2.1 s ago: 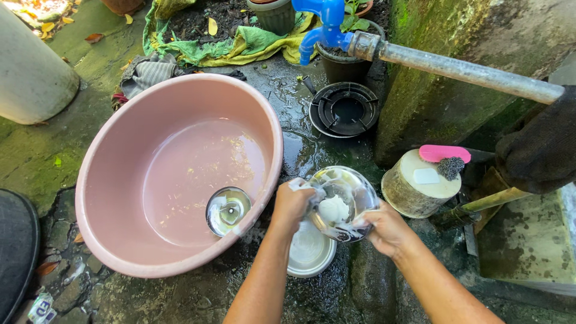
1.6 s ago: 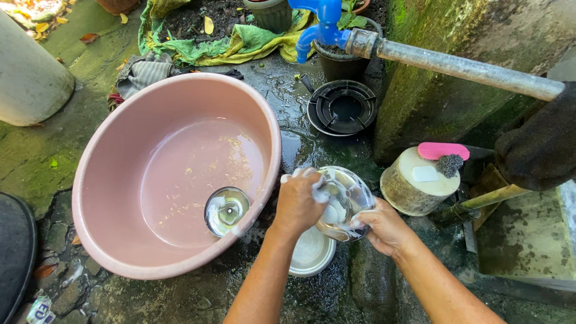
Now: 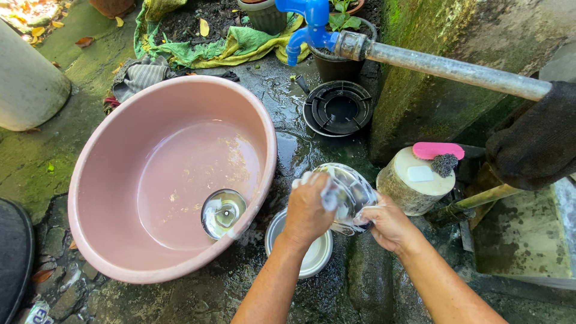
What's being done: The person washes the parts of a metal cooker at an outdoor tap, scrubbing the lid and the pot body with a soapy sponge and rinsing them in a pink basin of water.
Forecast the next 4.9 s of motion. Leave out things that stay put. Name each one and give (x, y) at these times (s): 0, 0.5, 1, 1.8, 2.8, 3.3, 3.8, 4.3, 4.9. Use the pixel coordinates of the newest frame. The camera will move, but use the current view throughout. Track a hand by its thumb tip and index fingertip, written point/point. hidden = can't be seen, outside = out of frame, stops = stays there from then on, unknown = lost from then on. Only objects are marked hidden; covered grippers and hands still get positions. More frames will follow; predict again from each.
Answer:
steel lid with white knob: (347, 198) (342, 195) (343, 213) (346, 218) (342, 204) (352, 190) (348, 190) (362, 177) (354, 183)
soapy sponge: (329, 193) (296, 183) (322, 193) (330, 205) (312, 186) (343, 208) (301, 189) (332, 197) (350, 189)
left hand: (337, 195)/(333, 187) (296, 182)/(293, 169) (332, 195)/(328, 182) (331, 210)/(329, 196) (321, 192)/(312, 183) (350, 223)/(353, 208) (304, 178)/(305, 160) (336, 197)/(332, 189) (351, 201)/(350, 178)
right hand: (359, 218)/(352, 197) (367, 210)/(356, 183) (359, 220)/(345, 201) (359, 228)/(346, 210) (359, 219)/(350, 200) (368, 212)/(360, 195) (378, 206)/(373, 191) (388, 197)/(374, 172) (367, 192)/(360, 176)

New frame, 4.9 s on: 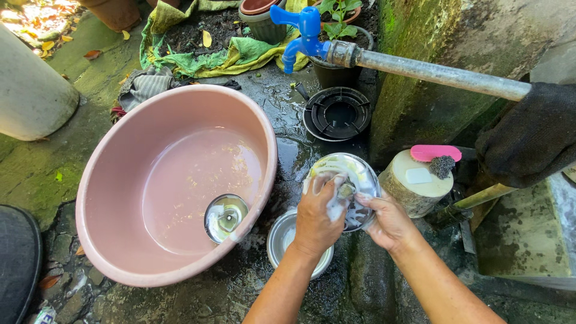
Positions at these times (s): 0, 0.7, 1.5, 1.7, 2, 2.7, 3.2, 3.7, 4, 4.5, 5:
steel lid with white knob: (347, 187) (324, 207) (339, 204) (340, 207) (341, 204) (340, 199) (331, 184) (316, 187) (328, 190) (333, 189) (333, 189)
soapy sponge: (342, 192) (283, 179) (293, 186) (309, 187) (336, 205) (312, 193) (331, 215) (323, 234) (325, 237) (329, 239) (327, 227)
left hand: (343, 203)/(341, 181) (294, 176)/(292, 177) (298, 182)/(297, 176) (322, 189)/(309, 180) (344, 207)/(334, 198) (319, 193)/(318, 180) (337, 204)/(339, 187) (315, 203)/(322, 200) (326, 212)/(328, 205) (336, 221)/(335, 212) (343, 222)/(339, 200)
right hand: (359, 195)/(353, 180) (348, 202)/(343, 194) (370, 202)/(367, 181) (367, 189)/(360, 180) (363, 186)/(354, 175) (368, 183)/(359, 171) (342, 196)/(340, 172) (329, 211)/(326, 184) (347, 193)/(343, 173) (350, 192)/(352, 176) (350, 193)/(349, 177)

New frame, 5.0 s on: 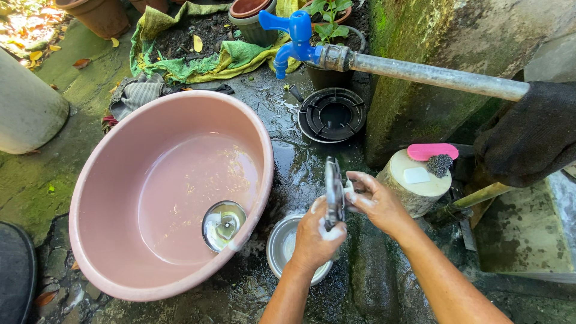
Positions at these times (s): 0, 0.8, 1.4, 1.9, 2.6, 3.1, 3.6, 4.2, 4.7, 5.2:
steel lid with white knob: (334, 193) (330, 207) (329, 205) (320, 216) (319, 217) (317, 219) (319, 207) (193, 195) (205, 213) (217, 224)
soapy sponge: (329, 232) (323, 210) (316, 210) (305, 199) (297, 196) (298, 197) (277, 204) (202, 205) (209, 200) (217, 194)
left hand: (345, 226)/(340, 204) (331, 205)/(327, 202) (314, 191)/(308, 186) (320, 213)/(310, 189) (304, 195)/(298, 180) (304, 195)/(303, 188) (281, 197)/(285, 184) (213, 202)/(200, 210) (218, 228)/(218, 225) (209, 215)/(204, 207)
right hand: (351, 195)/(349, 179) (348, 201)/(337, 185) (344, 199)/(338, 187) (340, 199)/(345, 186) (327, 219)/(322, 204) (328, 227)/(324, 215) (345, 205)/(344, 199) (326, 241)/(326, 220) (322, 244)/(320, 225) (328, 247)/(328, 224)

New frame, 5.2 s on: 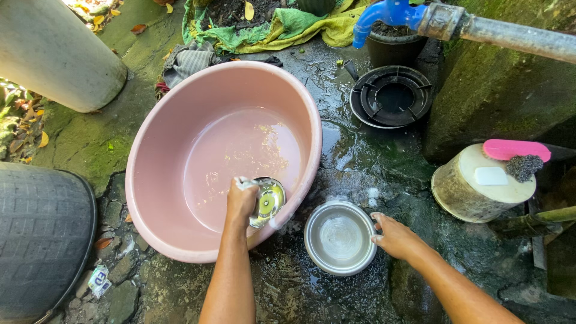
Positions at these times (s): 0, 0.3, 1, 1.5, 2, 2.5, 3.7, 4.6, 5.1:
small metal pot: (340, 238) (342, 238) (337, 244) (345, 144) (366, 115) (355, 105) (398, 189) (389, 212) (390, 216)
soapy sponge: (267, 171) (273, 168) (334, 209) (397, 22) (394, 40) (392, 51) (399, 16) (417, 221) (420, 226)
left hand: (255, 190)/(250, 182) (269, 170)/(270, 145) (332, 205)/(337, 199) outside outside outside outside (416, 225)/(423, 206) (422, 228)/(427, 209)
right hand: (375, 238)/(376, 214) (370, 241)/(378, 223) (358, 237)/(360, 236) (362, 138)/(365, 140) (365, 60)/(372, 73) (369, 71)/(370, 70) (397, 220)/(403, 210) (415, 188)/(423, 201) (415, 188)/(426, 203)

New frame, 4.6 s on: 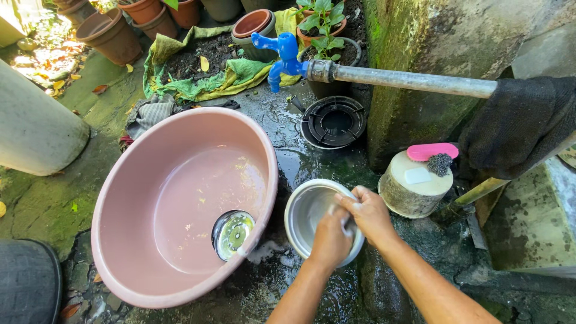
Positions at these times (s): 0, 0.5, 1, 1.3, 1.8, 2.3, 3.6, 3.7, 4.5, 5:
small metal pot: (321, 221) (321, 223) (328, 214) (330, 193) (324, 190) (331, 193) (322, 197) (326, 200) (324, 200) (333, 196)
soapy sponge: (347, 225) (348, 228) (356, 226) (330, 220) (305, 201) (329, 222) (341, 223) (334, 225) (310, 217) (349, 223)
left hand: (346, 228)/(348, 212) (350, 229)/(351, 213) (367, 230)/(362, 215) (343, 235)/(348, 219) (320, 227)/(320, 194) (341, 243)/(344, 213) (346, 247)/(348, 216) (334, 255)/(339, 221) (323, 238)/(330, 213) (355, 251)/(352, 217)
right hand: (339, 197)/(347, 207) (337, 197)/(349, 208) (345, 189)/(359, 200) (351, 179)/(365, 173) (350, 190)/(355, 183) (359, 185)/(356, 178) (348, 192)/(349, 184) (353, 189)/(353, 179) (350, 186)/(351, 177) (360, 183)/(359, 177)

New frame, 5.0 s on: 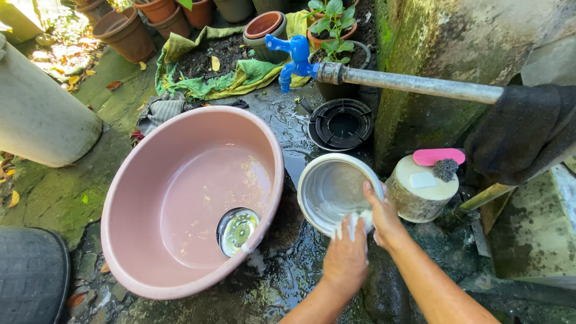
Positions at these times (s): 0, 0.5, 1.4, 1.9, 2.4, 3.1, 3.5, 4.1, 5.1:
small metal pot: (340, 195) (332, 187) (333, 204) (336, 206) (336, 207) (328, 212) (323, 214) (324, 214) (338, 212)
soapy sponge: (356, 222) (336, 211) (353, 229) (334, 226) (323, 212) (337, 218) (343, 209) (344, 211) (359, 242)
left hand: (361, 250)/(359, 217) (356, 230)/(356, 205) (357, 248)/(362, 216) (342, 249)/(344, 223) (327, 224)/(335, 209) (337, 228)/(341, 219) (343, 220)/(347, 211) (351, 218)/(348, 209) (356, 255)/(361, 234)
right hand: (368, 184)/(368, 177) (347, 197)/(363, 175) (357, 192)/(363, 179) (359, 190)/(365, 178) (356, 206)/(362, 179) (356, 228)/(356, 185) (351, 228)/(348, 187) (350, 229)/(347, 189) (363, 195)/(362, 197)

